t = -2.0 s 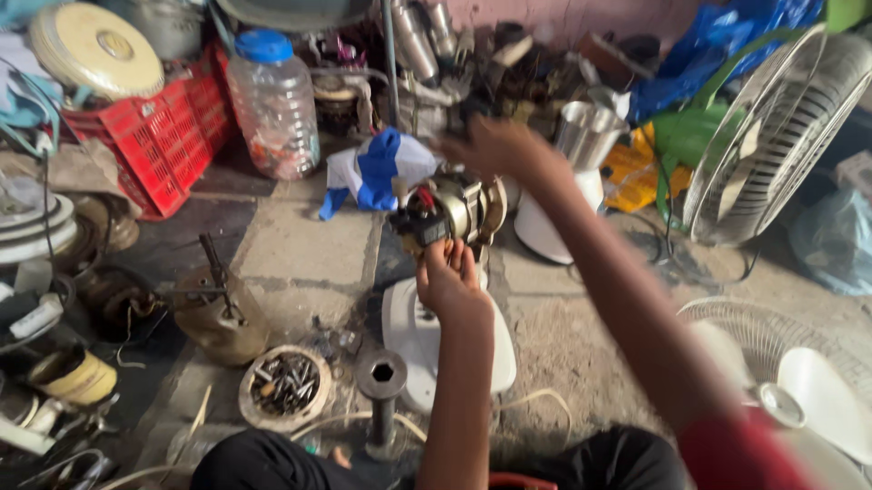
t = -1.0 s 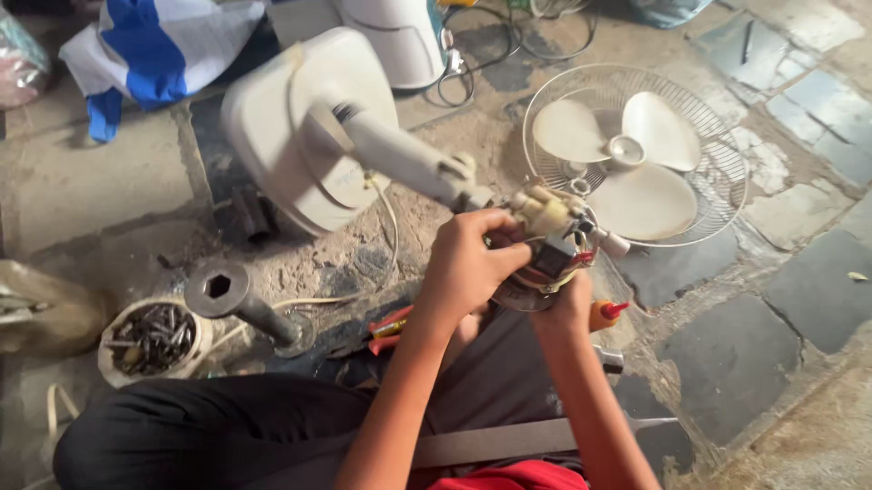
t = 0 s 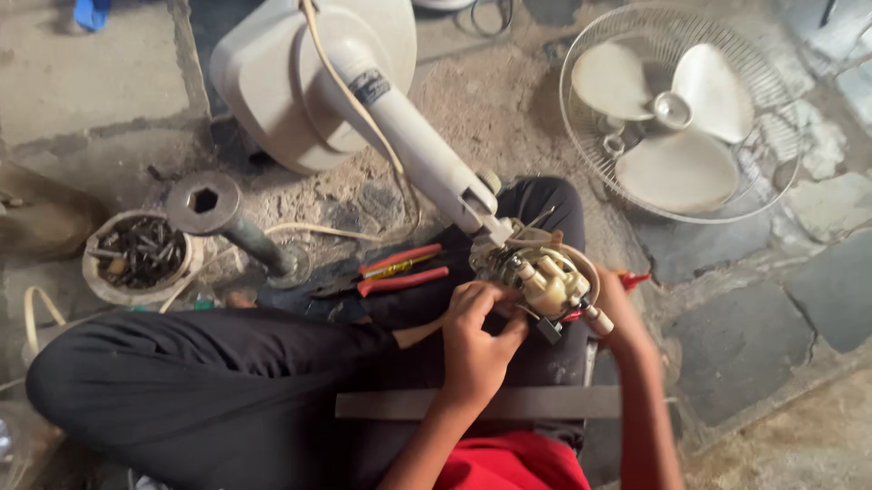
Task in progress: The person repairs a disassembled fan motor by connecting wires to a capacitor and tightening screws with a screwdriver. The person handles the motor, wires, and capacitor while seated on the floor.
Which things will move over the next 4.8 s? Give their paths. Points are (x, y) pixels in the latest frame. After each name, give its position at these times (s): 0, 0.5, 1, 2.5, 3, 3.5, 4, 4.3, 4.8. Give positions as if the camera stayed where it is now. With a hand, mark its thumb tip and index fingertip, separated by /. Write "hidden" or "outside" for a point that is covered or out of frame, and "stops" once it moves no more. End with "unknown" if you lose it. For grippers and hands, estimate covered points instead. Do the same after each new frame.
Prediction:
white table fan body with exposed motor: (406, 139) (415, 134) (415, 136) (411, 129) (411, 127) (424, 130) (412, 121) (414, 124) (409, 128)
yellow screwdriver: (392, 269) (392, 269) (392, 269) (392, 269) (392, 269) (392, 271) (461, 249) (591, 304) (586, 337)
left hand: (521, 314)/(512, 301) (512, 302)/(500, 296) (512, 301)/(503, 291) (510, 306)/(504, 292) (507, 300)/(487, 276) (515, 304)/(500, 276) (513, 295)/(501, 268) (511, 293)/(497, 261) (510, 290)/(496, 256)
right hand: (561, 293)/(558, 257) (572, 281)/(554, 248) (550, 283)/(544, 255) (552, 288)/(545, 256) (552, 292)/(543, 262) (393, 269)/(391, 265) (425, 259)/(416, 234) (572, 307)/(569, 267) (579, 357)/(555, 322)

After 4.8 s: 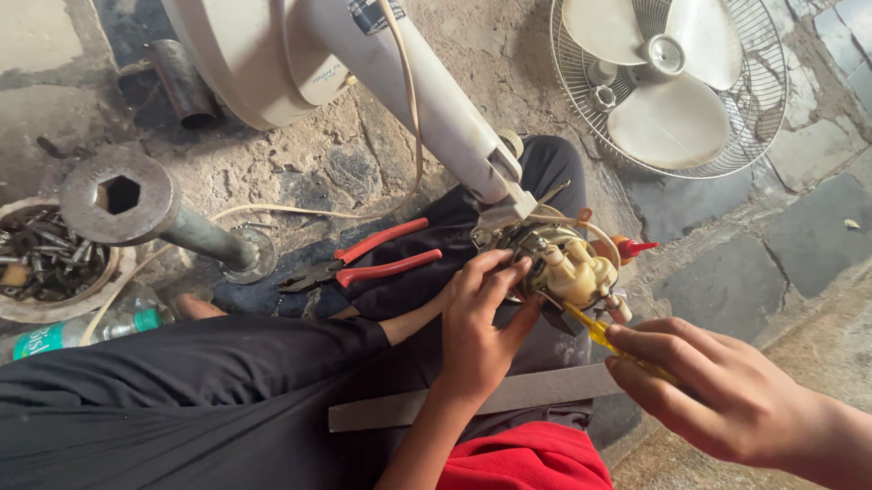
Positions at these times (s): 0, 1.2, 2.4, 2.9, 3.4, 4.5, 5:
white table fan body with exposed motor: (413, 88) (423, 79) (421, 71) (426, 74) (427, 75) (415, 75) (412, 65)
yellow screwdriver: (605, 336) (590, 321) (608, 320) (603, 303) (616, 318) (592, 313) (595, 312)
left hand: (539, 298)/(525, 259) (542, 296)/(529, 255) (547, 285)/(534, 269) (557, 287)/(547, 273) (553, 283)/(541, 289) (547, 288)/(537, 280) (530, 286)/(526, 279)
right hand: (638, 391)/(616, 354) (634, 394)/(604, 336) (640, 370)/(602, 327) (636, 350)/(606, 315) (639, 356)/(609, 319) (626, 352)/(590, 313) (604, 335)/(622, 311)

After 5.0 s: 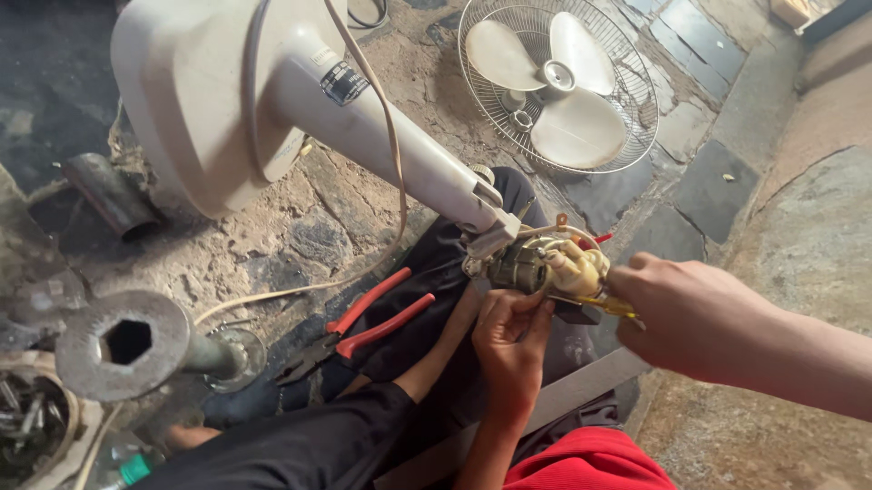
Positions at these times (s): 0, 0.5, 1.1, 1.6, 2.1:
yellow screwdriver: (616, 308) (591, 306) (591, 309) (614, 314) (603, 311)
right hand: (628, 324)/(633, 299) (617, 333)/(642, 314) (601, 326)/(605, 299) (622, 336)/(642, 315) (615, 328)/(605, 292)

